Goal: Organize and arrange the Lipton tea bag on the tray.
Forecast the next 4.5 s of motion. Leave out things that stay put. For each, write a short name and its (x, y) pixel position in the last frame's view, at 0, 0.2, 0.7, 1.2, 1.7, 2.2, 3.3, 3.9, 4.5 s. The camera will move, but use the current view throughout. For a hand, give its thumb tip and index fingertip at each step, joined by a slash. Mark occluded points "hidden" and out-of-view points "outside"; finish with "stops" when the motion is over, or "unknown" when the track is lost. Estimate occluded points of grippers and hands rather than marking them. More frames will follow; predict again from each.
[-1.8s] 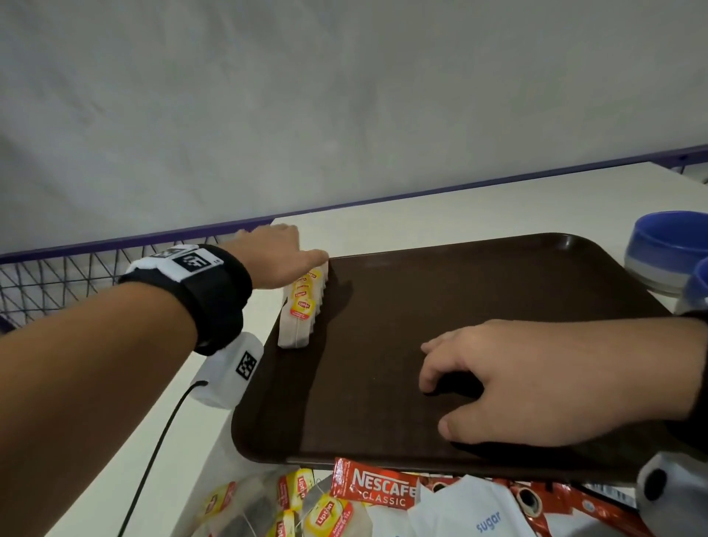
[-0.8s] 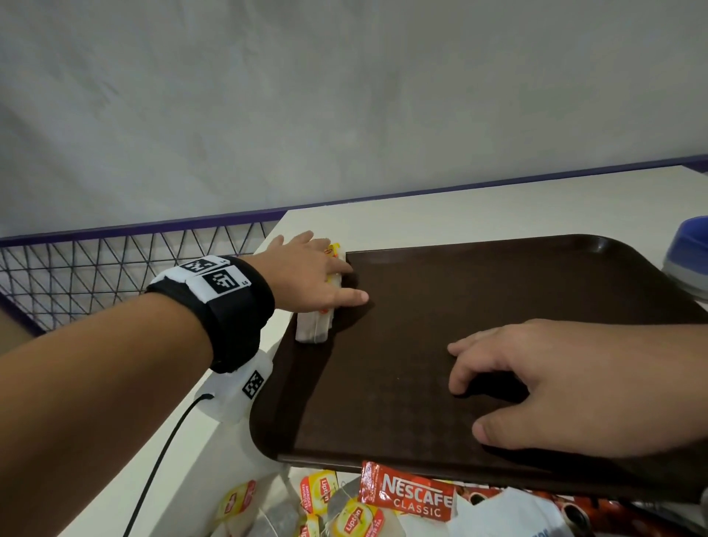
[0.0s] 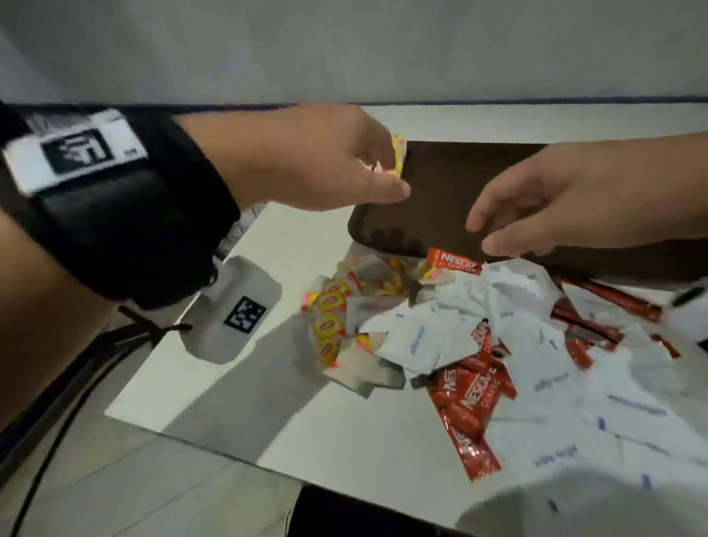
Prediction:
pair of Lipton tea bags: (363, 365) (363, 365) (368, 369) (353, 367) (446, 434) (438, 425) (426, 397) (383, 368) (380, 384)
left hand: (415, 180)/(393, 166) (339, 298)/(326, 294) (354, 361)/(328, 387) (330, 363)/(325, 389) (428, 418)/(409, 422) (442, 454)/(443, 411) (408, 399)/(431, 362) (368, 408)/(377, 331) (400, 460)/(387, 338)
right hand: (473, 250)/(465, 242) (397, 346)/(400, 335) (402, 497)/(387, 520) (445, 435)/(436, 460) (457, 437)/(463, 453) (463, 440)/(474, 454) (465, 447)/(462, 428) (451, 499)/(456, 493) (439, 524)/outside

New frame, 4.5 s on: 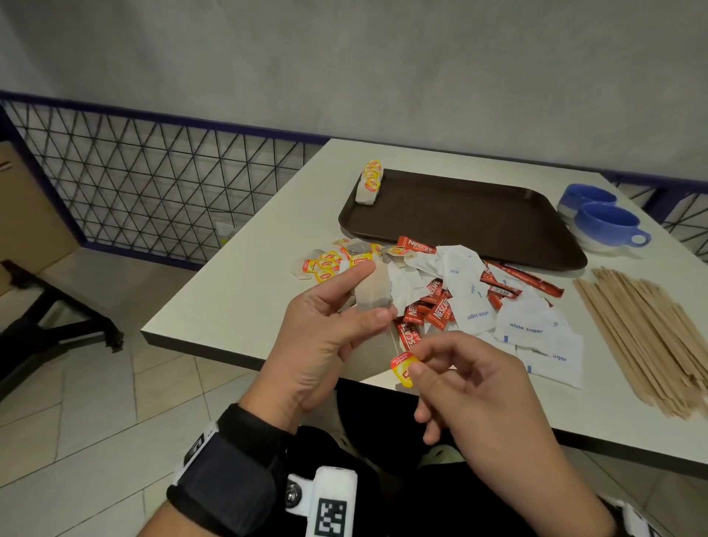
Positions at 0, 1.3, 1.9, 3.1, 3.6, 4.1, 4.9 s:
pair of Lipton tea bags: (374, 288) (413, 325) (412, 343) (412, 330) (410, 335) (404, 320) (416, 319)
left hand: (387, 323)/(379, 264) (405, 338)/(419, 315) (414, 366)/(425, 324) (397, 341)/(407, 295) (406, 350)/(413, 296) (398, 330)/(395, 282) (411, 331)/(414, 316)
right hand: (407, 369)/(406, 365) (449, 306)/(434, 298) (421, 325)/(422, 306) (449, 328)/(438, 316) (423, 335)/(421, 335) (423, 329)/(420, 326) (433, 320)/(421, 315)

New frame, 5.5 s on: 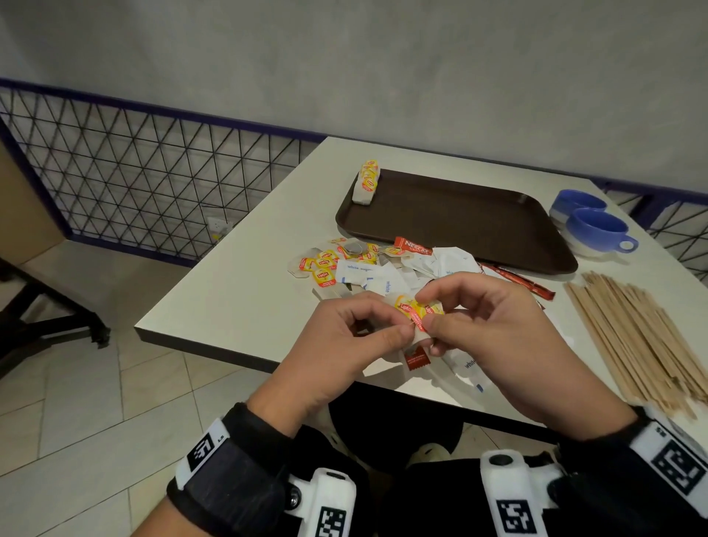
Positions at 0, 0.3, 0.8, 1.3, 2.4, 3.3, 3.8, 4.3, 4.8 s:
pair of Lipton tea bags: (415, 316) (418, 315) (416, 313) (389, 325) (387, 305) (380, 150) (360, 194) (362, 199) (356, 199)
left hand: (406, 331)/(410, 331) (409, 331)/(411, 333) (407, 330)/(412, 329) (396, 329)/(385, 287) (386, 314)/(380, 275) (310, 274)/(311, 257) (305, 285)/(302, 278) (304, 282)/(303, 278) (302, 277)/(301, 273)
right hand: (425, 321)/(418, 303) (424, 321)/(418, 292) (416, 320)/(405, 287) (392, 327)/(377, 282) (390, 280)/(387, 285) (384, 151)/(382, 146) (365, 194)/(365, 194) (359, 197)/(368, 199) (358, 199)/(366, 199)

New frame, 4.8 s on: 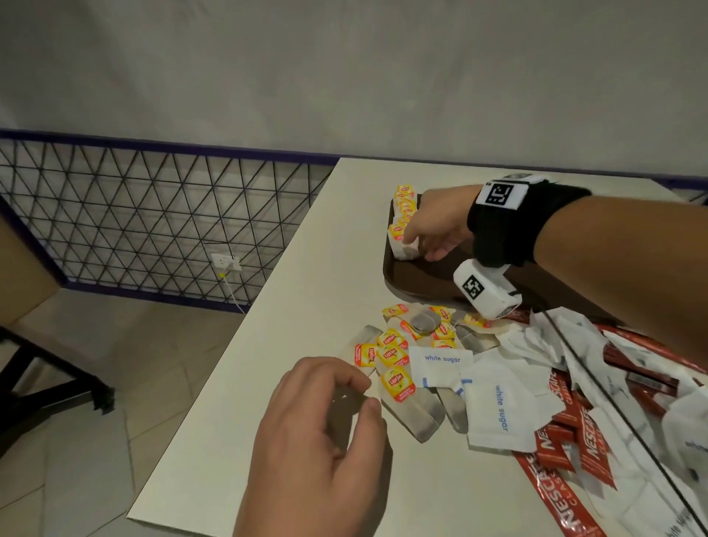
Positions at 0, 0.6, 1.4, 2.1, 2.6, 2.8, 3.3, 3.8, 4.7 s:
Lipton tea bag with yellow tag: (412, 404) (409, 403) (397, 411) (423, 409) (410, 405) (406, 404) (401, 384) (423, 247) (400, 250)
left hand: (379, 406)/(378, 400) (353, 405)/(364, 379) (417, 422)/(375, 369) (396, 406)/(372, 363) (396, 401)/(382, 376) (397, 405)/(402, 411) (383, 396)/(393, 390) (375, 391)/(383, 398) (376, 408)/(374, 393)
right hand: (405, 242)/(415, 241) (394, 380)/(368, 346) (386, 398)/(383, 381) (428, 418)/(394, 375) (401, 403)/(406, 392) (397, 397)/(404, 379) (407, 390)/(411, 383) (429, 252)/(433, 242) (403, 275)/(404, 256)

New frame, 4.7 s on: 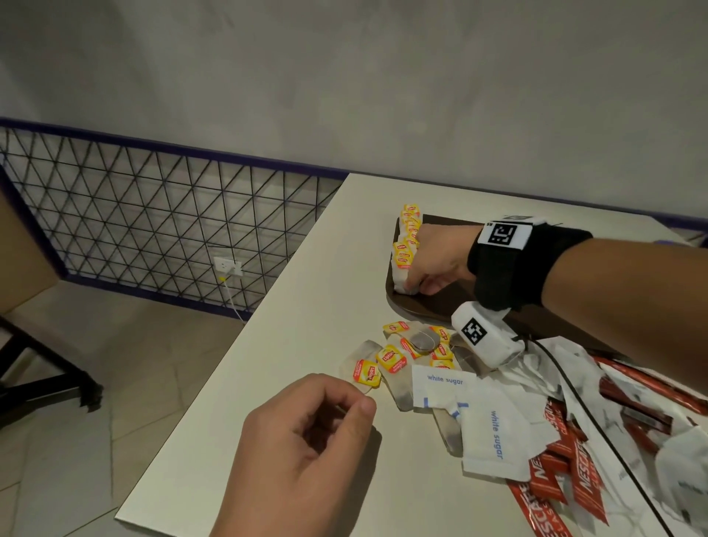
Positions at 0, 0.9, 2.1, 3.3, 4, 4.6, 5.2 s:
Lipton tea bag with yellow tag: (397, 375) (397, 375) (394, 376) outside outside outside outside
Lipton tea bag with yellow tag: (363, 368) (363, 368) (363, 368) (367, 388) outside (519, 518) (532, 511)
left hand: (373, 423)/(372, 409) (375, 436)/(371, 419) (338, 394)/(343, 384) (363, 397)/(368, 394) outside outside/(551, 514) (552, 508)/(533, 474)
right hand: (405, 293)/(406, 274) (438, 273)/(428, 272) (393, 375)/(377, 353) outside/(528, 511) outside outside outside

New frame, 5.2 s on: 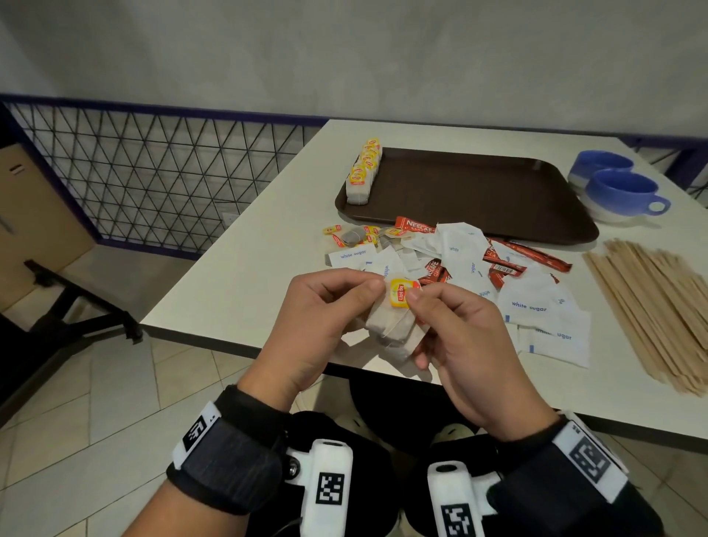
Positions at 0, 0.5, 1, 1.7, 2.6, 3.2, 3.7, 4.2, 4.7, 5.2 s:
Lipton tea bag with yellow tag: (405, 342) (406, 341) hidden hidden hidden hidden hidden (409, 354) (411, 348) (406, 326)
Lipton tea bag with yellow tag: (393, 310) (397, 311) (396, 311) (396, 315) (393, 323) (401, 324) (401, 325) (389, 326) (393, 326) (370, 306)
left hand: (379, 284)/(385, 281) (388, 303)/(388, 273) (391, 292)/(392, 287) (381, 297)/(390, 287) (380, 291)/(389, 300) (383, 285)/(385, 297) (377, 283)/(383, 298) (385, 290)/(389, 299) (390, 297)/(389, 280) (374, 280)/(369, 262)
right hand: (413, 296)/(400, 316) (414, 294)/(398, 313) (409, 291)/(397, 300) (406, 296)/(401, 284) (405, 303)/(393, 301) (411, 301)/(400, 301) (409, 303)/(398, 304) (397, 307)/(388, 302) (407, 296)/(396, 296) (407, 313)/(403, 283)

